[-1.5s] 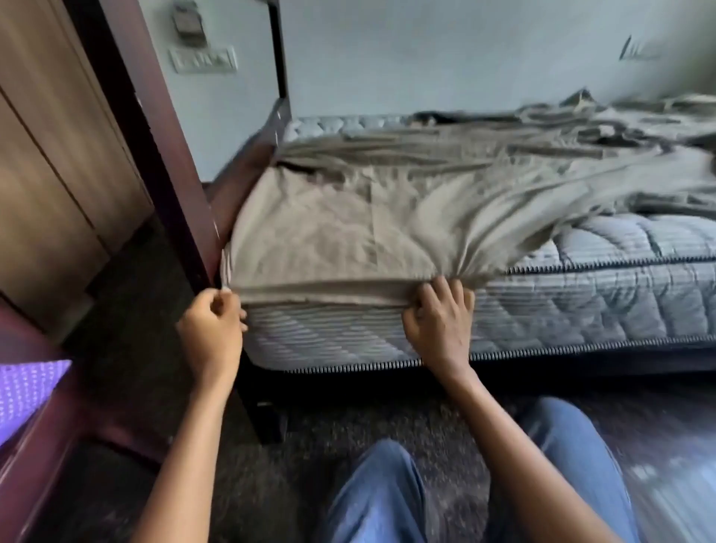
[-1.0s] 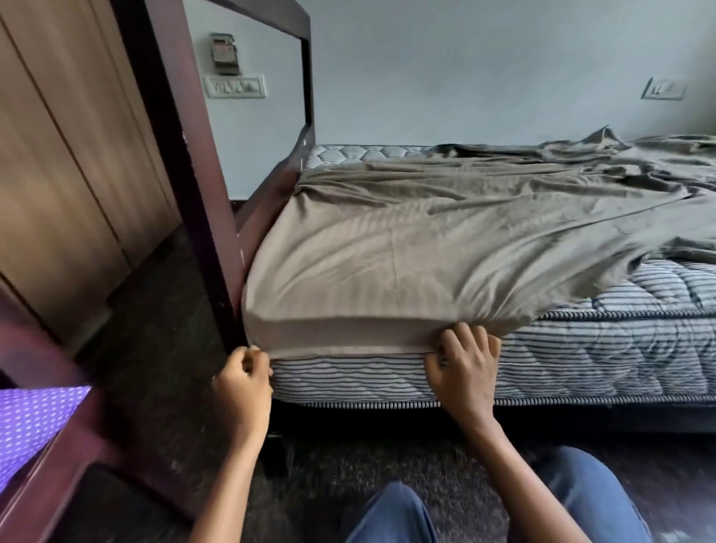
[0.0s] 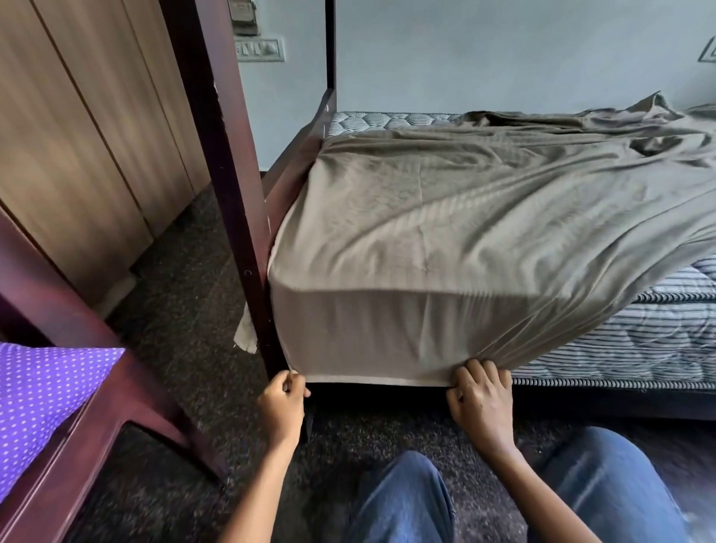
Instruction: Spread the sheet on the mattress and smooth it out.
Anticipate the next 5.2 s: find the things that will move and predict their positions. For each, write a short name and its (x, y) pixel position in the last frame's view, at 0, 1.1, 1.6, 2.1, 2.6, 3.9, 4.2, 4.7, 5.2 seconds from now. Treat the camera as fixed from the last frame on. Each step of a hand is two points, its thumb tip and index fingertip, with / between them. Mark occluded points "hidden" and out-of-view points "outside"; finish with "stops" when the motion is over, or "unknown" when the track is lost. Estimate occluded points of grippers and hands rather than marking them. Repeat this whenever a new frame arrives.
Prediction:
grey-beige bed sheet: (498, 210) (505, 218) (506, 221) (509, 223) (541, 224) (541, 231) (533, 231) (583, 194) (660, 143)
left hand: (296, 380)/(304, 394) (282, 366)/(289, 367) (287, 367)/(288, 366) (275, 391)/(276, 393) (409, 428)/(413, 411) (326, 398)/(340, 396) (369, 417)/(399, 459) (693, 321)/(685, 274) (710, 299)/(671, 288)
right hand: (460, 386)/(465, 391) (501, 395)/(489, 392) (574, 371)/(567, 371) (627, 347)/(619, 344) (642, 327)/(644, 335) (706, 393)/outside outside outside outside

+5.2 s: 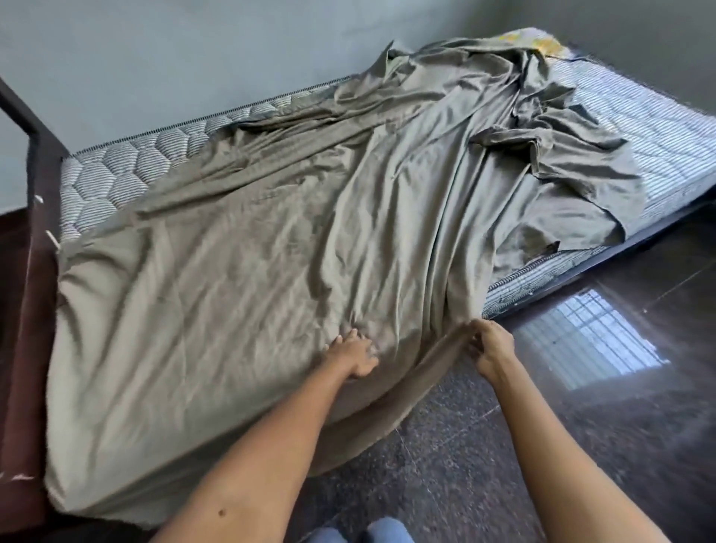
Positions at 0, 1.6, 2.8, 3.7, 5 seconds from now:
grey-beige bed sheet: (336, 230) (440, 144) (539, 96) (599, 62) (639, 32)
left hand: (375, 356)/(368, 335) (611, 261)/(594, 240) (697, 203)/(688, 209) outside outside
right hand: (466, 326)/(471, 324) (626, 250)/(628, 243) outside outside outside

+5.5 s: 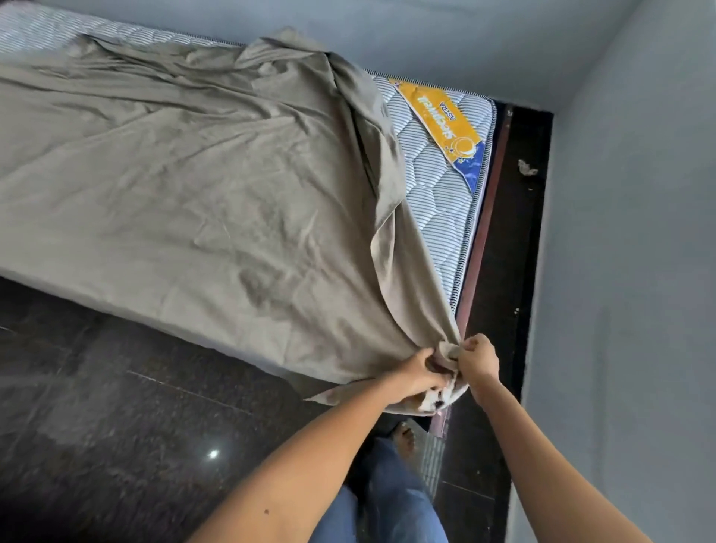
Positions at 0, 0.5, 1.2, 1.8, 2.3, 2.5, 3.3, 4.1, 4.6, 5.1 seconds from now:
grey-beige bed sheet: (179, 185) (192, 201) (258, 185) (256, 195) (237, 197) (230, 199) (236, 203) (243, 165) (275, 148) (279, 166)
left hand: (446, 386)/(444, 365) (469, 391)/(489, 385) (423, 344)/(435, 335) (394, 367)/(399, 348) (348, 383)/(344, 383) (346, 403)/(341, 398) (407, 403)/(413, 375) (414, 273)/(417, 266) (438, 209)/(438, 209) (445, 219)/(434, 213)
right hand: (457, 352)/(461, 351) (493, 419)/(493, 426) (454, 317)/(454, 308) (482, 325)/(484, 331) (443, 376)/(448, 383) (447, 382)/(447, 386) (443, 393)/(442, 394) (446, 261)/(440, 265) (467, 200)/(463, 205) (454, 200)/(452, 201)

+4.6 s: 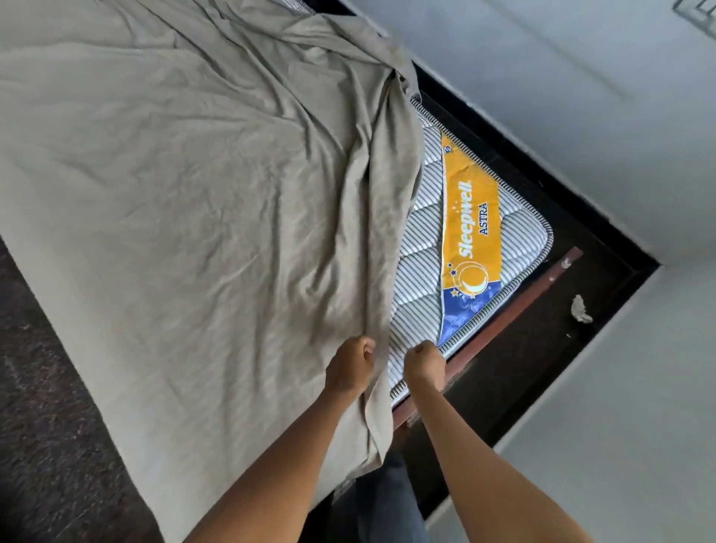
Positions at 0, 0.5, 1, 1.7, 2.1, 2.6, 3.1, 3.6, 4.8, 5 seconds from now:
grey-beige bed sheet: (190, 179) (194, 200) (192, 209) (242, 184) (261, 169) (258, 174) (302, 138) (310, 120) (331, 121) (334, 120)
left hand: (367, 350)/(374, 346) (374, 363)/(373, 342) (366, 378)/(374, 366) (444, 287)/(442, 290) (463, 289)/(470, 297) (467, 277)/(452, 265) (530, 240)/(528, 238) (537, 246)/(540, 238) (579, 198)/(567, 202) (584, 193)/(575, 199)
right hand: (416, 356)/(411, 357) (402, 344)/(396, 346) (459, 366)/(469, 365) (461, 321)/(450, 318) (461, 260)/(459, 265) (517, 263)/(525, 255) (530, 215)/(526, 215) (538, 193)/(563, 183) (561, 182)/(568, 190) (578, 187)/(574, 187)

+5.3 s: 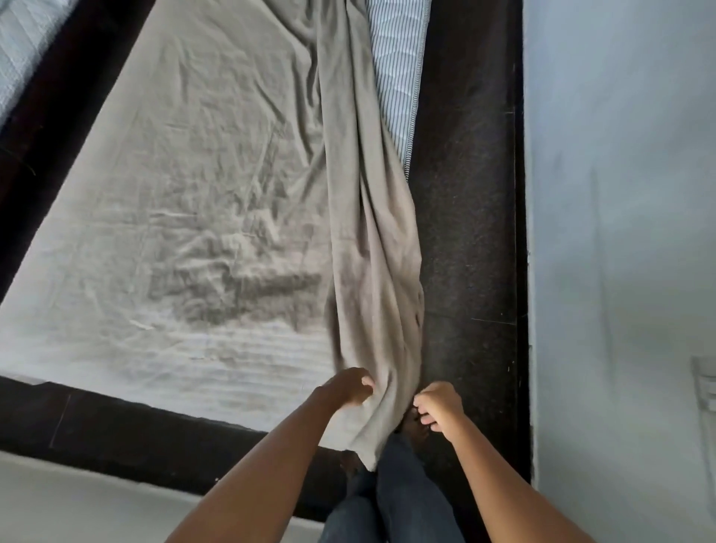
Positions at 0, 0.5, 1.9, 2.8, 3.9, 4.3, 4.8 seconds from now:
grey-beige bed sheet: (235, 185) (221, 202) (245, 159) (266, 111) (298, 50) (289, 37) outside
left hand: (366, 386)/(372, 383) (355, 379)/(369, 377) (374, 201)/(378, 214) (386, 133)/(391, 142) (411, 46)/(415, 56) (398, 24)/(404, 33) outside
right hand: (419, 405)/(418, 404) (395, 390)/(389, 392) (406, 195)/(406, 186) (431, 133)/(433, 143) (423, 53)/(430, 51) (437, 43)/(439, 52) (405, 4)/outside

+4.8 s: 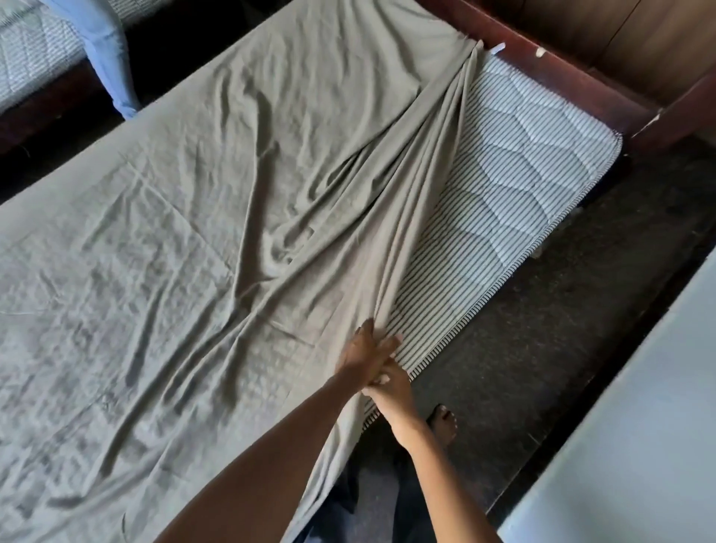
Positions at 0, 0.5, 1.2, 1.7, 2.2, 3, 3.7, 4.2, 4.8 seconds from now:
grey-beige bed sheet: (185, 297) (200, 288) (275, 254) (299, 213) (335, 168) (396, 157) (416, 154) (426, 146) (406, 162)
left hand: (396, 336)/(380, 325) (430, 337)/(415, 350) (495, 283)/(489, 274) (517, 286)/(505, 279) (522, 164)/(507, 153) (571, 146)/(565, 154) (635, 154)/(627, 159) (582, 153)/(589, 150) (547, 177)/(550, 162)
right hand: (360, 383)/(359, 383) (440, 277)/(440, 281) (500, 328)/(485, 307) (516, 203)/(510, 213) (521, 215)/(515, 212) (595, 146)/(588, 155) (611, 125)/(606, 144) (625, 160)/(632, 159) (585, 194)/(582, 180)

